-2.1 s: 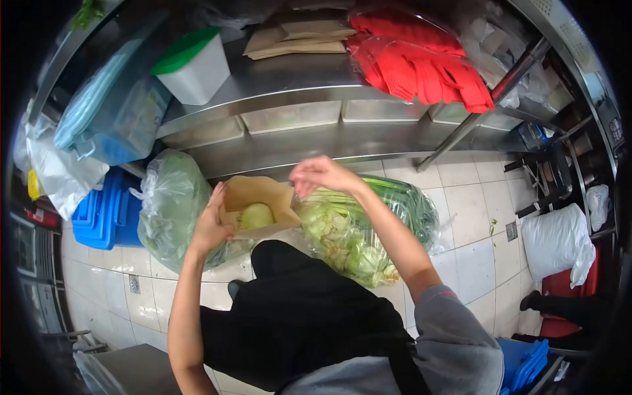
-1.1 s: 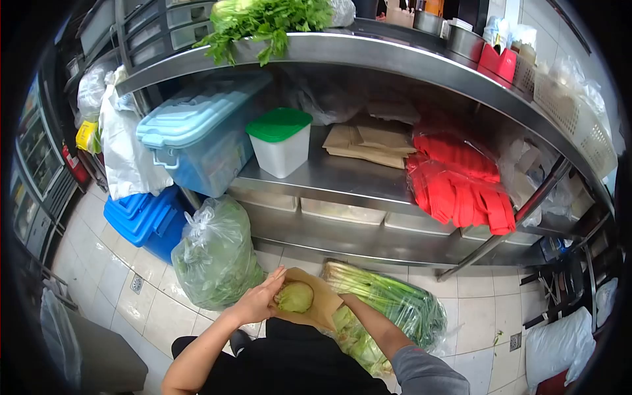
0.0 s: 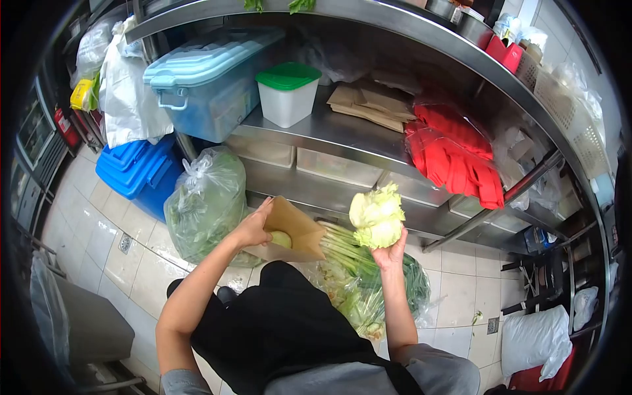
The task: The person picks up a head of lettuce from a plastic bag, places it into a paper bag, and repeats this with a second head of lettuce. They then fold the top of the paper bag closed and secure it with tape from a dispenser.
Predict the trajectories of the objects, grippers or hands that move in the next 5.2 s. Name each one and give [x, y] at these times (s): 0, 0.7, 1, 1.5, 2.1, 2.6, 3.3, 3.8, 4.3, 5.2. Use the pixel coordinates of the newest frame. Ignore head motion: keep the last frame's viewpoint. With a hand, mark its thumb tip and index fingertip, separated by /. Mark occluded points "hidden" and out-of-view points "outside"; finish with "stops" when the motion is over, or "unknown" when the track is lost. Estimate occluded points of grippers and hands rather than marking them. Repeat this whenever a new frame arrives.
brown paper bag: [291, 232] [308, 221] [317, 229] [290, 223] [278, 227] [285, 224] [282, 221] [327, 188] [345, 181] [368, 185]
head of lettuce: [376, 217] [297, 234] [292, 228] [284, 217] [283, 227] [290, 226] [279, 222] [324, 178] [343, 184] [354, 185]
head of lettuce: hidden hidden hidden hidden [353, 310] [353, 310] [336, 294] [335, 283] [365, 270] [403, 258]
left hand: [269, 237]/[273, 199] [288, 243]/[290, 201] [295, 247]/[302, 208] [268, 225]/[269, 189] [248, 233]/[254, 198] [254, 234]/[258, 199] [257, 231]/[255, 194] [314, 181]/[316, 146] [318, 178]/[333, 139] [336, 181]/[343, 156]
right hand: [402, 225]/[386, 212] [294, 244]/[296, 216] [275, 227]/[283, 221] [289, 163]/[293, 138] [340, 289]/[340, 286] [353, 266]/[355, 265] [333, 300]/[331, 273] [326, 284]/[328, 263] [370, 262]/[376, 248] [420, 254]/[402, 243]

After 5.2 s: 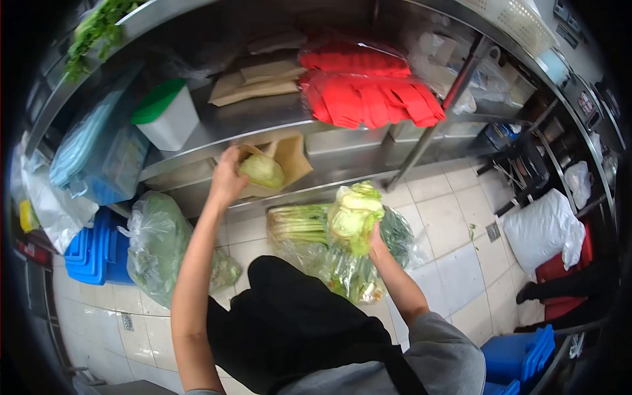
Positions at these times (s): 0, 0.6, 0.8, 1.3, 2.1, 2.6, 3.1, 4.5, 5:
brown paper bag: [279, 162] [275, 143] [274, 137] [272, 163] [268, 167] [261, 168] [274, 211] [412, 150] outside
head of lettuce: [357, 215] [264, 150] [254, 160] [249, 173] [247, 190] [240, 184] [241, 240] hidden hidden
left hand: [245, 175]/[241, 147] [249, 189]/[236, 141] [259, 193]/[247, 149] [245, 194]/[226, 150] [237, 202]/[222, 157] [226, 196]/[212, 154] [201, 247]/[198, 181] [106, 229]/[129, 167] [217, 221]/[221, 208]
right hand: [372, 204]/[349, 200] [290, 143]/[280, 128] [279, 160]/[288, 134] [269, 175]/[273, 149] [264, 198]/[266, 159] [278, 153]/[274, 153] [313, 174]/[296, 172] [477, 253]/[457, 184] unknown

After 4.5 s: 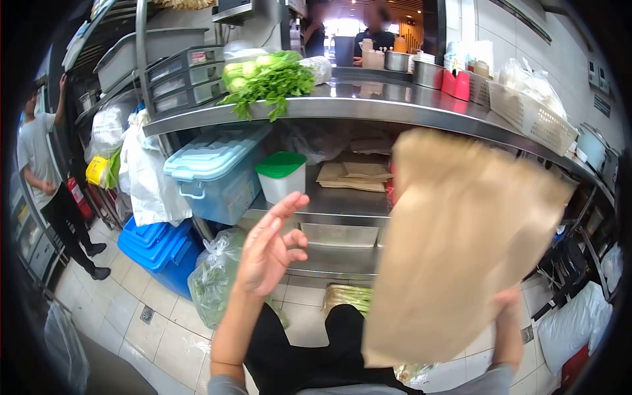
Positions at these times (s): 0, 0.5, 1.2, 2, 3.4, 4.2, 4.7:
brown paper bag: [459, 247] [426, 35] [372, 70] stops
brown paper bag: hidden hidden hidden [360, 170] [357, 158] [357, 147] [352, 138]
left hand: [286, 226]/[303, 203] [307, 267]/[313, 260] [311, 278]/[317, 271] [355, 214]/[352, 195] [357, 178]/[357, 166] stops
right hand: [483, 294]/[477, 258] [414, 27]/outside [348, 70]/[351, 54] [365, 178]/[366, 174] [363, 156]/[363, 156] [361, 143]/[360, 141] [359, 149]/[358, 143]

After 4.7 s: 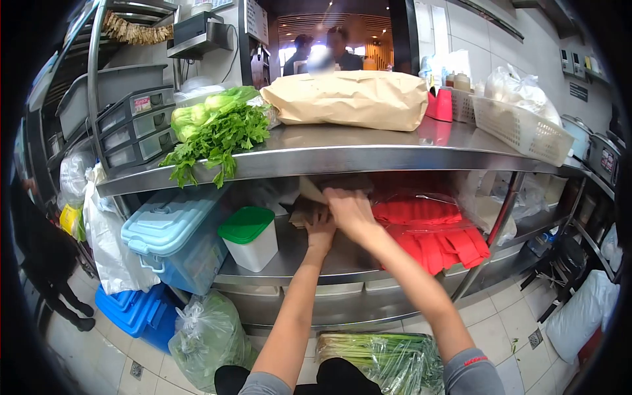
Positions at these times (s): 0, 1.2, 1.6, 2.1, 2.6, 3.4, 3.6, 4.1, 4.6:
brown paper bag: [324, 190] [334, 323] [321, 345] [325, 368] [328, 359] [316, 348] [328, 343] [337, 346] [280, 329]
left hand: [332, 229]/[335, 213] [298, 315]/[304, 308] [303, 324]/[307, 316] [321, 349]/[328, 335] [306, 355]/[310, 353] [327, 370]/[347, 351] [327, 373]/[348, 355] [312, 365]/[336, 346] [251, 348]/[255, 315]
right hand: [334, 202]/[332, 194] [370, 317]/[355, 324] [351, 351]/[347, 351] [315, 355]/[317, 359] [328, 348]/[333, 355] [322, 357]/[318, 355] [324, 353]/[320, 351] [338, 358]/[336, 355] [354, 345]/[346, 350]

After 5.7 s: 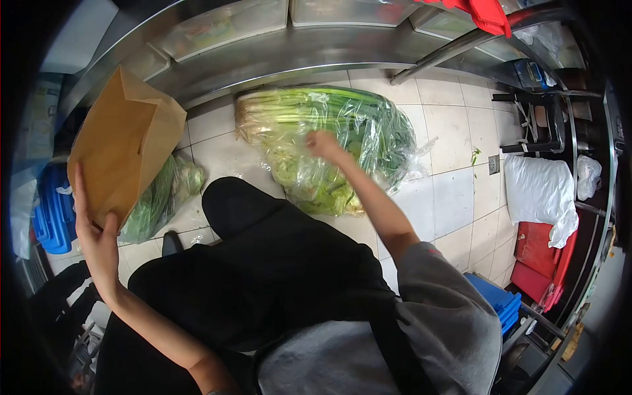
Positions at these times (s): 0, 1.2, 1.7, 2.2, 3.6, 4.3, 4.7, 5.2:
brown paper bag: [123, 146] [125, 168] [127, 156] [141, 132] [217, 160] [268, 120] [208, 125] [204, 116]
head of lettuce: [294, 166] [294, 166] [286, 159] [293, 178] [229, 51] [238, 127] [236, 133] [223, 124]
left hand: [106, 219]/[79, 165] [107, 221]/[76, 163] [109, 215]/[78, 154] [121, 198]/[93, 133] [187, 150]/[166, 55] [213, 159]/[230, 64] [150, 157]/[152, 80] [149, 151]/[148, 83]
right hand: [305, 149]/[301, 140] [313, 163]/[308, 151] [291, 160]/[296, 152] [291, 196]/[301, 167] [265, 135]/[276, 3] [242, 131]/[228, 114] [283, 51]/[274, 63] [338, 167]/[336, 162]

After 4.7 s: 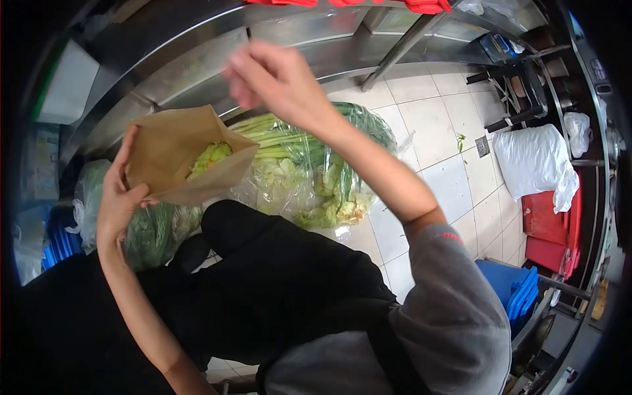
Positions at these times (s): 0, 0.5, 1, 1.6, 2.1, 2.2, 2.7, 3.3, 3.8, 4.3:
brown paper bag: [188, 156] [184, 150] [195, 147] [207, 150] [219, 169] [221, 168] [233, 137] [201, 158] [199, 155] [181, 152]
head of lettuce: [331, 183] [331, 183] [298, 176] [299, 89] [252, 102] [226, 111] [208, 164] [199, 164] [197, 162] [178, 159]
left hand: [144, 188]/[138, 125] [143, 183]/[135, 127] [154, 187]/[149, 128] [171, 188]/[165, 122] [199, 183]/[190, 125] [201, 182]/[193, 127] [200, 181]/[193, 121] [165, 190]/[155, 130] [161, 193]/[154, 133] [147, 188]/[135, 134]
right hand: [228, 84]/[227, 95] [326, 180]/[323, 176] [318, 191]/[307, 185] [324, 155]/[328, 135] [289, 128]/[282, 89] [258, 145]/[262, 93] [220, 178]/[211, 154] [294, 194]/[295, 193] [308, 184]/[305, 177] [318, 191]/[313, 181]

